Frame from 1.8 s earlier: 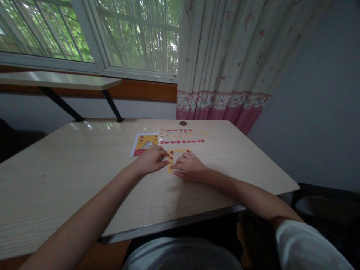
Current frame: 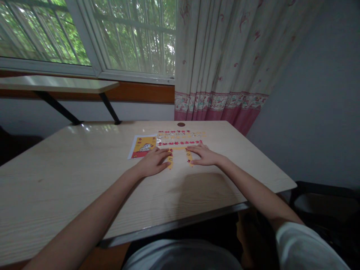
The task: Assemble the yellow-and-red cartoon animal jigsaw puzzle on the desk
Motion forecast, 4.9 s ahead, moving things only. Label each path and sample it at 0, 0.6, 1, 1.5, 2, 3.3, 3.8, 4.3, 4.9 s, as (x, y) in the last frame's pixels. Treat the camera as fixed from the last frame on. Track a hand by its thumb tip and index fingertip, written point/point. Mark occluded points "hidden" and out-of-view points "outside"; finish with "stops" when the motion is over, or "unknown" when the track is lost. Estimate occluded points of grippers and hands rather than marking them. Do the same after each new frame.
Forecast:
red and yellow puzzle piece: (161, 144) (161, 144) (161, 144) (161, 144) (161, 144) (160, 155) (161, 167) (165, 175) (165, 175)
red and yellow puzzle piece: (200, 142) (200, 142) (200, 142) (200, 142) (200, 142) (206, 145) (198, 146) (192, 148) (181, 155)
left hand: (170, 162)/(172, 155) (172, 163)/(173, 154) (172, 162)/(173, 154) (171, 162)/(172, 154) (165, 155)/(164, 149) (161, 155)/(162, 155) (160, 167)/(161, 165) (167, 172)/(159, 171) (177, 157)/(177, 159)
right hand: (190, 163)/(186, 149) (190, 163)/(186, 150) (190, 163)/(186, 149) (190, 164)/(186, 150) (205, 144)/(203, 138) (205, 149)/(204, 146) (199, 147)/(196, 148) (193, 152)/(191, 146) (182, 158)/(182, 154)

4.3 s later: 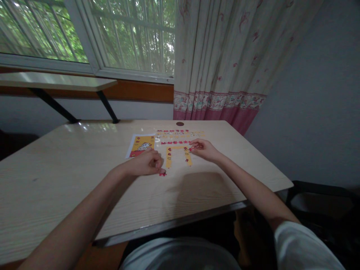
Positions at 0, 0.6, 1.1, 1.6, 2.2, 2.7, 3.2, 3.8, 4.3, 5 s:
red and yellow puzzle piece: (191, 147) (179, 155) (178, 154) (185, 147) (188, 146) (190, 155) (191, 167) stops
left hand: (165, 172)/(157, 170) (175, 157)/(176, 159) (175, 155)/(175, 157) (173, 156)/(172, 157) (170, 156)/(172, 157) (173, 161)/(176, 161) (183, 175)/(189, 169) stops
right hand: (191, 151)/(190, 145) (181, 157)/(181, 153) (181, 157)/(180, 151) (188, 149)/(187, 145) (191, 148)/(190, 144) (191, 158)/(191, 153) (193, 168)/(192, 165) (194, 168)/(192, 167) (194, 170)/(193, 169) (193, 168)/(191, 165)

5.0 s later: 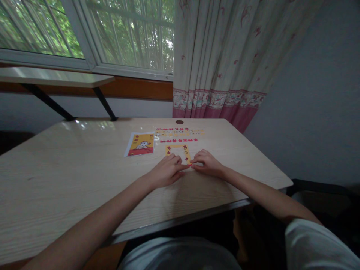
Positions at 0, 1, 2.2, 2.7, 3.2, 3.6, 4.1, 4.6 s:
red and yellow puzzle piece: hidden hidden (161, 176) (174, 154) (176, 154) (172, 163) (169, 168) (169, 167)
left hand: (183, 173)/(189, 168) (178, 166)/(182, 162) (162, 177)/(159, 178) (172, 154)/(171, 154) (170, 153)/(169, 152) (165, 159)/(167, 157) (166, 162)/(167, 160) (166, 165)/(167, 159)
right hand: (192, 167)/(190, 164) (195, 161)/(194, 162) (186, 151)/(184, 153) (179, 155)/(178, 154) (181, 154)/(180, 155) (175, 163)/(176, 163) (174, 168)/(173, 169) (174, 168)/(173, 167)

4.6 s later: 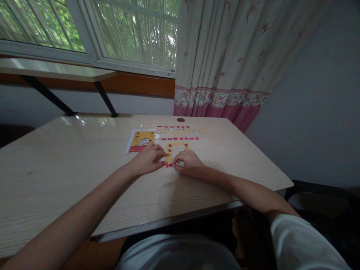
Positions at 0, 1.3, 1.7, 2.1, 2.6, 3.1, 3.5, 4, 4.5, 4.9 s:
red puzzle edge piece: (181, 139) (181, 139) (181, 139) (181, 139) (181, 139) (181, 139) (181, 138) (183, 140) (177, 150) (174, 150)
left hand: (166, 163)/(168, 157) (169, 165)/(170, 150) (169, 165)/(171, 151) (169, 164)/(170, 151) (169, 164)/(170, 151) (166, 162)/(167, 150) (166, 162)/(166, 150) (167, 156)/(169, 151) (174, 154)/(174, 155) (172, 152)/(172, 155)
right hand: (175, 165)/(173, 165) (190, 163)/(187, 145) (189, 164)/(186, 144) (190, 163)/(186, 144) (190, 163)/(186, 144) (185, 139)/(184, 138) (182, 140)/(181, 139) (186, 142)/(182, 139) (178, 154)/(176, 149) (179, 153)/(178, 149)

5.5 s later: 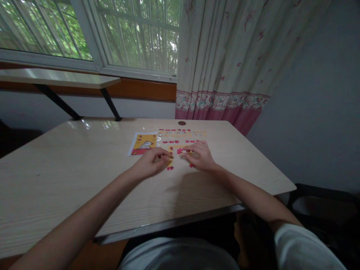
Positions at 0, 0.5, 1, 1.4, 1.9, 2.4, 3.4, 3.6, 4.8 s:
red puzzle edge piece: (180, 151) (171, 170) stops
red patterned puzzle piece: (165, 142) (165, 142) (165, 142) (165, 142) (165, 142) (165, 142) (165, 142) (165, 142) (177, 153)
left hand: (170, 158)/(172, 157) (161, 163)/(168, 164) (162, 166)/(169, 169) (162, 167)/(168, 170) (161, 167)/(168, 171) (163, 168)/(168, 168) (172, 167)/(173, 157) (165, 154)/(166, 150) (174, 153)/(173, 152)
right hand: (182, 154)/(182, 151) (173, 173)/(173, 170) (172, 175)/(170, 171) (172, 178)/(171, 172) (172, 178)/(172, 174) (176, 173)/(170, 171) (190, 160)/(186, 149) (191, 156)/(187, 147) (182, 155)/(181, 154)

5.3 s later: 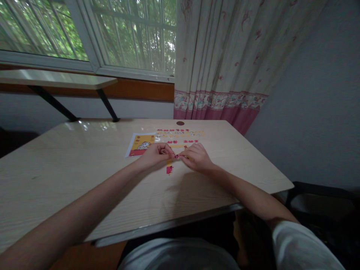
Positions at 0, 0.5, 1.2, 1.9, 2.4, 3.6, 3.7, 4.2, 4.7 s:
red patterned puzzle piece: (177, 157) (179, 159) (170, 175) stops
left hand: (174, 156)/(173, 157) (160, 164)/(165, 160) (165, 168)/(168, 162) (168, 174)/(168, 162) (168, 174)/(168, 162) (167, 174)/(170, 157) (167, 173)/(169, 157) (167, 173)/(169, 157) (168, 154)/(169, 150)
right hand: (180, 157)/(179, 157) (182, 160)/(184, 161) (175, 176)/(176, 177) (176, 175)/(174, 174) (174, 179)/(172, 178) (188, 163)/(186, 150) (189, 163)/(186, 150) (191, 156)/(188, 147) (200, 145)/(199, 140)

